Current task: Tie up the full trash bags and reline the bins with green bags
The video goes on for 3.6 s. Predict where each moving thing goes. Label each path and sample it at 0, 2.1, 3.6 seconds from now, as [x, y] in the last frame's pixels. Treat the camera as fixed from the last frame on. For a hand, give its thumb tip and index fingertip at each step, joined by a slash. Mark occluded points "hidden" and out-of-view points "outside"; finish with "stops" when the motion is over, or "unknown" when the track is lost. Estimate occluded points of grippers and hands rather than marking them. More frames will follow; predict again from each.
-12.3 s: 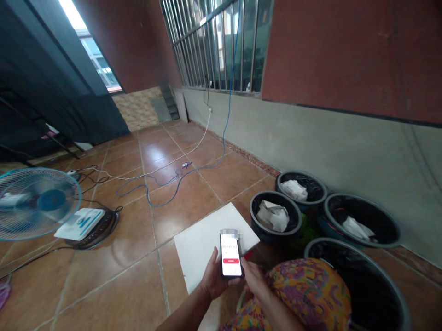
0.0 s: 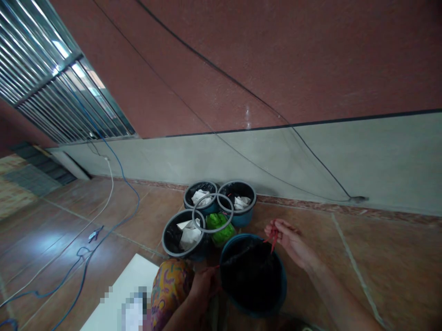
left hand: [220, 265]/[218, 276] [243, 244]/[245, 257] [247, 264]/[251, 266]
right hand: [275, 224]/[270, 226] [250, 240]/[249, 244] [262, 265]/[261, 268]

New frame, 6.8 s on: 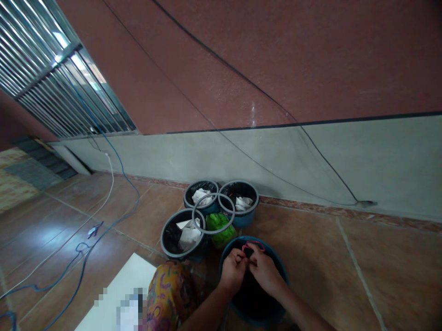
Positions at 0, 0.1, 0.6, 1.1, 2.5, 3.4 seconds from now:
right hand: [252, 264]/[245, 246] [252, 263]/[246, 247] [255, 260]/[248, 253] [253, 259]/[246, 262] [252, 270]/[246, 272] [250, 269]/[253, 273]

